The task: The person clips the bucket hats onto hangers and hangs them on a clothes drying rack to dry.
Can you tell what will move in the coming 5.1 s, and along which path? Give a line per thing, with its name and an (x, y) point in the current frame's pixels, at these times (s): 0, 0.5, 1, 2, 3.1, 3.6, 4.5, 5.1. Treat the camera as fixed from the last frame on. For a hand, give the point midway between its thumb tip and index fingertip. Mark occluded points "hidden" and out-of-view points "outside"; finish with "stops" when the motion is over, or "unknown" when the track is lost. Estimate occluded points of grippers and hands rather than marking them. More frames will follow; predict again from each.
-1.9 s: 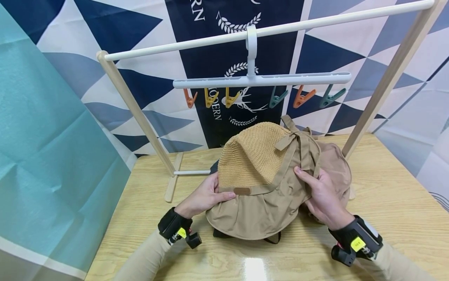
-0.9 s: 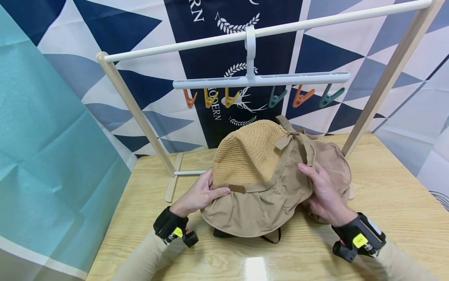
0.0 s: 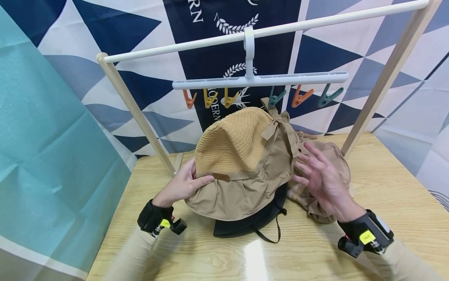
tan bucket hat with woven crown: (240, 162) (240, 172) (245, 178) (254, 195) (259, 202) (261, 195) (259, 195) (257, 197)
left hand: (222, 168) (220, 172) (223, 175) (231, 186) (235, 188) (232, 179) (233, 174) (237, 184)
right hand: (314, 148) (320, 145) (319, 146) (303, 171) (304, 187) (307, 182) stops

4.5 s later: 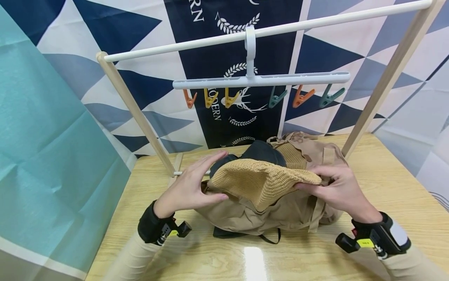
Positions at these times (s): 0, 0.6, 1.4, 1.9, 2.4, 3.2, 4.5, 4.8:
tan bucket hat with woven crown: (260, 195) (258, 198) (255, 198) (252, 199) (253, 198) (258, 193) (251, 196) (251, 198)
left hand: (234, 175) (237, 185) (235, 185) (231, 185) (232, 185) (231, 183) (225, 184) (224, 187)
right hand: (307, 184) (304, 183) (301, 185) (298, 185) (301, 183) (306, 178) (310, 161) (313, 156)

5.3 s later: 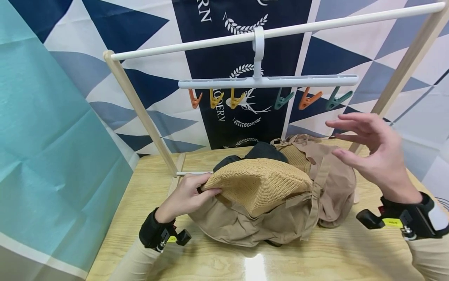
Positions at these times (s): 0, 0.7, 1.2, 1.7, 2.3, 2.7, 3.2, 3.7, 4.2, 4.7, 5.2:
pale blue hanger with colored clips: (258, 82) (258, 82) (258, 82) (258, 82) (258, 83) (257, 82) (257, 83) (257, 84) (253, 89) (249, 92) (234, 94)
right hand: (343, 134) (371, 110) (378, 88) (362, 84) (355, 82) (356, 83) (360, 91) (361, 104) (356, 122) (346, 130) (319, 134)

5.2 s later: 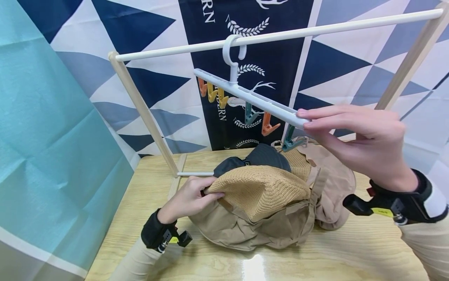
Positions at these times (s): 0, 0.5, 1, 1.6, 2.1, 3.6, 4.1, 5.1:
pale blue hanger with colored clips: (234, 90) (215, 90) (198, 90) (197, 86) (201, 86) (186, 89) (188, 90) (195, 87)
right hand: (317, 129) (285, 129) (265, 128) (267, 121) (276, 111) (240, 134) (247, 129) (261, 109)

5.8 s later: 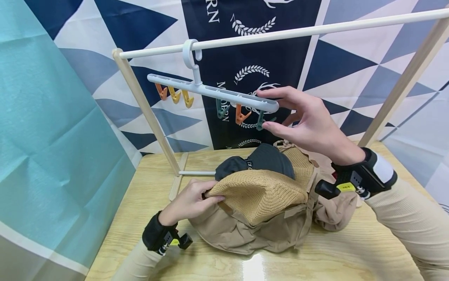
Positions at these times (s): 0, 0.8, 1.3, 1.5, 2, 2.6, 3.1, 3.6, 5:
right hand: (270, 111) (281, 103) (293, 104) (296, 106) (298, 110) (293, 108) (289, 109) (283, 103) (277, 109)

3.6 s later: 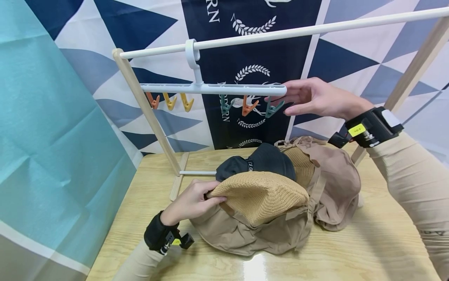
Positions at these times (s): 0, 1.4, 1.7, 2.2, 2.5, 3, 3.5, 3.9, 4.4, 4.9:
right hand: (284, 102) (278, 109) (276, 114) (272, 122) (271, 122) (269, 126) (268, 127) (268, 129) (267, 127) (269, 131)

